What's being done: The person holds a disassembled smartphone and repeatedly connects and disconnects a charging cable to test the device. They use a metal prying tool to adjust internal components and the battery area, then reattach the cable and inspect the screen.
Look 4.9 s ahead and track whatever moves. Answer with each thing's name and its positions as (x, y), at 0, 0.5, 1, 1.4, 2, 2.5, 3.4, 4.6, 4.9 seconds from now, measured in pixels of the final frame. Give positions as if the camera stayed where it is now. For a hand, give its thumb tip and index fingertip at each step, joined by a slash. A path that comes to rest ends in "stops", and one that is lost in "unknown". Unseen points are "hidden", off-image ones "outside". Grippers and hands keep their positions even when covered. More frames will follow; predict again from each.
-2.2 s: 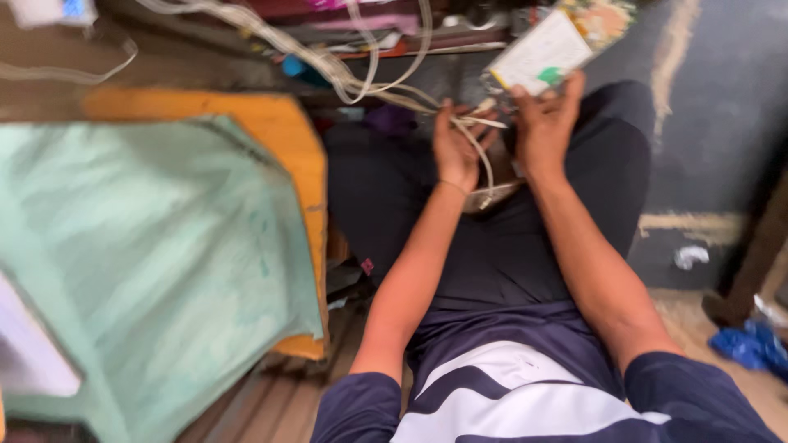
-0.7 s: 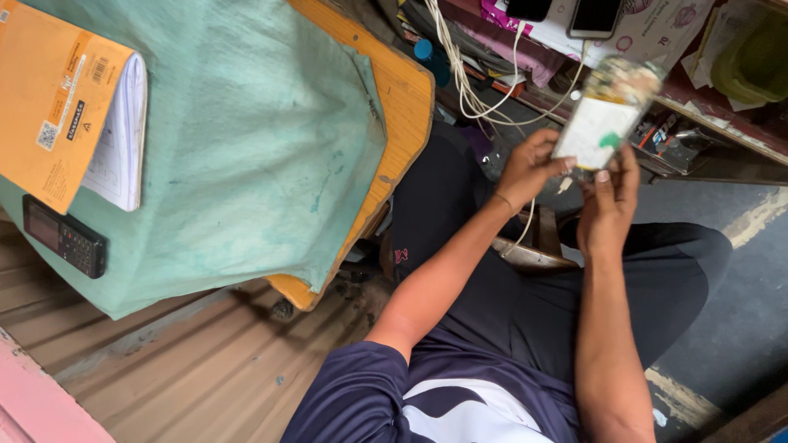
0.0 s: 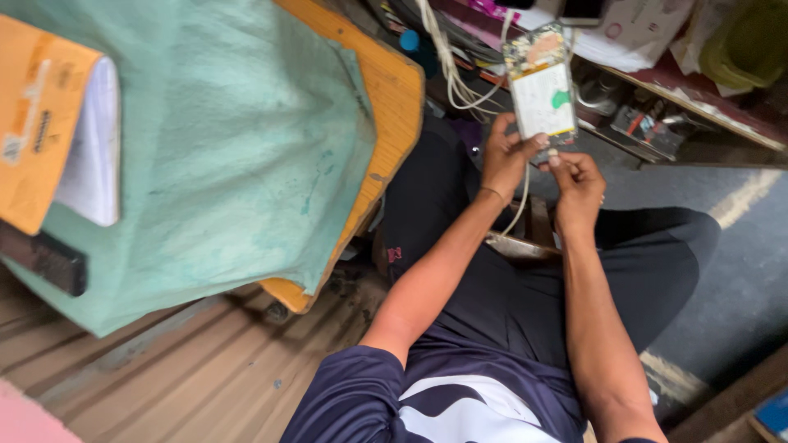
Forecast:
disassembled smartphone: (540, 91) (538, 90) (538, 93) (538, 93) (536, 101) (552, 99) (555, 108) (603, 156) (535, 97)
white charging cable: (526, 191) (529, 193) (530, 189) (531, 200) (533, 218) (543, 225) (551, 191) (556, 250) (568, 156)
white charging cable: (465, 98) (465, 98) (465, 98) (465, 98) (465, 98) (465, 98) (465, 98) (533, 112) (607, 127)
left hand: (546, 132)/(528, 115) (542, 137)/(528, 122) (544, 137)/(529, 123) (544, 138)/(530, 121) (550, 142)/(535, 121) (564, 142)/(549, 116) (554, 149)/(544, 119) (554, 187)/(577, 156) (522, 135)/(524, 106)

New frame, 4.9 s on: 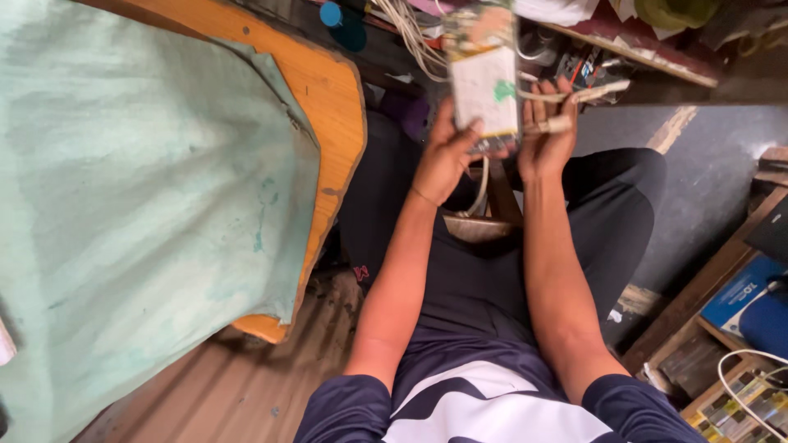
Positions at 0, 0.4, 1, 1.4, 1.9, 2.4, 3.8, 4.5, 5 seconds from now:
disassembled smartphone: (484, 79) (439, 72) (451, 73) (449, 72) (444, 67) (447, 58) (446, 62) (484, 74) (453, 78)
white charging cable: (523, 128) (493, 78) (504, 70) (507, 76) (509, 78) (509, 84) (505, 83) hidden hidden
white charging cable: (560, 97) (556, 105) (497, 142) (491, 141) (487, 143) (478, 146) (483, 147) (480, 166) (466, 172)
left hand: (478, 124)/(473, 89) (441, 106)/(440, 85) (459, 103)/(454, 83) (460, 105)/(450, 77) (465, 106)/(448, 79) (468, 101)/(454, 83) (468, 100)/(453, 82) (490, 108)/(458, 78) (485, 104)/(448, 70)
right hand: (578, 98)/(562, 79) (548, 98)/(539, 77) (493, 137)/(483, 135) (489, 135)/(483, 134) (487, 135)/(481, 137) (482, 133)/(474, 135) (498, 122)/(487, 120) (499, 125)/(503, 104) (473, 146)/(475, 118)

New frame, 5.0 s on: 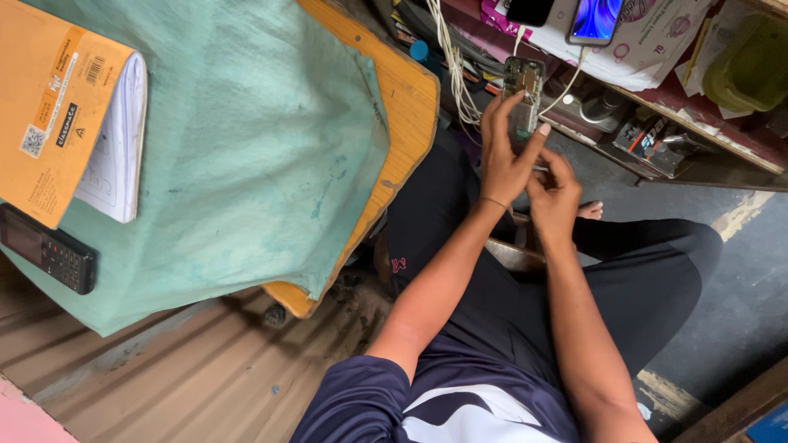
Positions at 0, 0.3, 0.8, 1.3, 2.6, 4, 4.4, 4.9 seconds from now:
disassembled smartphone: (522, 105) (509, 110) (505, 105) (505, 105) (507, 109) stops
left hand: (547, 130)/(520, 94) (505, 118)/(499, 83) (471, 115)/(517, 81) (471, 117)/(514, 82) (470, 120)/(513, 80) stops
right hand: (527, 170)/(534, 145) (547, 180)/(550, 165) (573, 184)/(568, 178) (565, 184)/(560, 178) (562, 184)/(556, 177) stops

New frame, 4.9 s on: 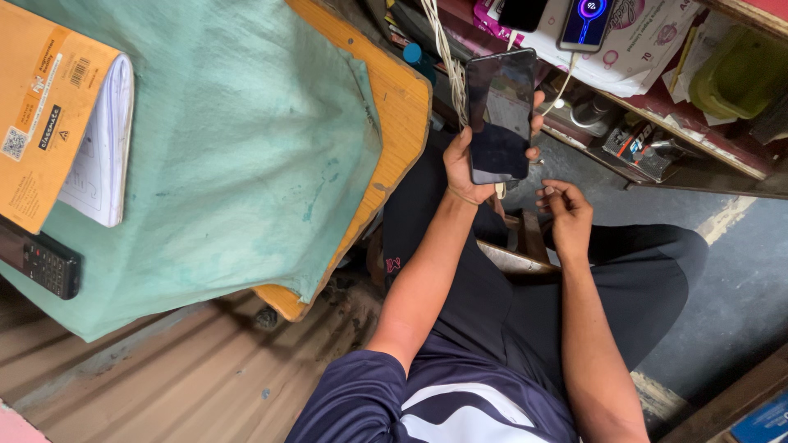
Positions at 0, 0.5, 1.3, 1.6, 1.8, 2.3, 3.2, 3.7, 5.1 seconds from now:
left hand: (464, 129)/(509, 89) (464, 128)/(512, 90) (463, 129)/(506, 89) (462, 129)/(508, 89) (463, 131)/(509, 89) (463, 131)/(509, 89) (464, 128)/(511, 91) (464, 129)/(515, 90) (470, 116)/(527, 77)
right hand: (550, 188)/(542, 183) (550, 188)/(542, 183) (549, 188)/(541, 183) (549, 189)/(542, 182) (549, 189)/(541, 182) (549, 189)/(542, 183) (548, 189)/(540, 183) (547, 190)/(541, 183) (555, 204)/(551, 196)

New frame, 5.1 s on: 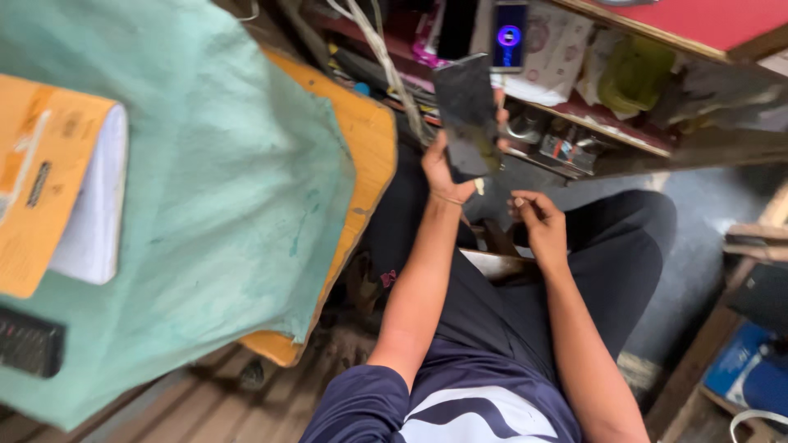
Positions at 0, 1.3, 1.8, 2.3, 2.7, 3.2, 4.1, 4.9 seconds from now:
left hand: (437, 131)/(478, 92) (454, 139)/(495, 114) (457, 141)/(498, 117) (454, 141)/(497, 120) (449, 140)/(489, 112) (444, 141)/(490, 117) stops

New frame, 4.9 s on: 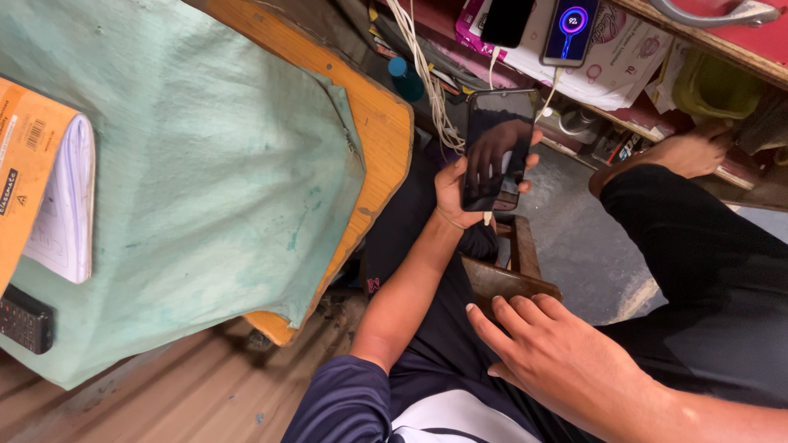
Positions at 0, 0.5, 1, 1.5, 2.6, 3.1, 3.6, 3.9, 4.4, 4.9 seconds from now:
disassembled smartphone: (497, 150) (499, 151) (499, 151) (499, 150) (564, 176) (606, 188) (588, 193) (588, 200) (570, 208) (568, 207)
white charging cable: (488, 219) (487, 219) (487, 219) (487, 219) (471, 206) (538, 255) (539, 260) (533, 261) (519, 259) (484, 167)
left hand: (458, 155)/(517, 131) (459, 157)/(519, 131) (458, 155)/(517, 134) (458, 155)/(517, 134) (574, 216)/(563, 174) (583, 186)/(577, 138) (565, 194)/(562, 161) (564, 202)/(560, 170) (560, 194)/(556, 178) (558, 196)/(552, 185)
right hand: (492, 370)/(479, 304) (493, 369)/(478, 303) (493, 366)/(478, 303) (493, 365)/(478, 302) (559, 214)/(573, 169) (618, 204)/(616, 171) (619, 198)/(614, 180) (608, 194)/(606, 181) (588, 203)/(587, 186) (592, 203)/(586, 191)

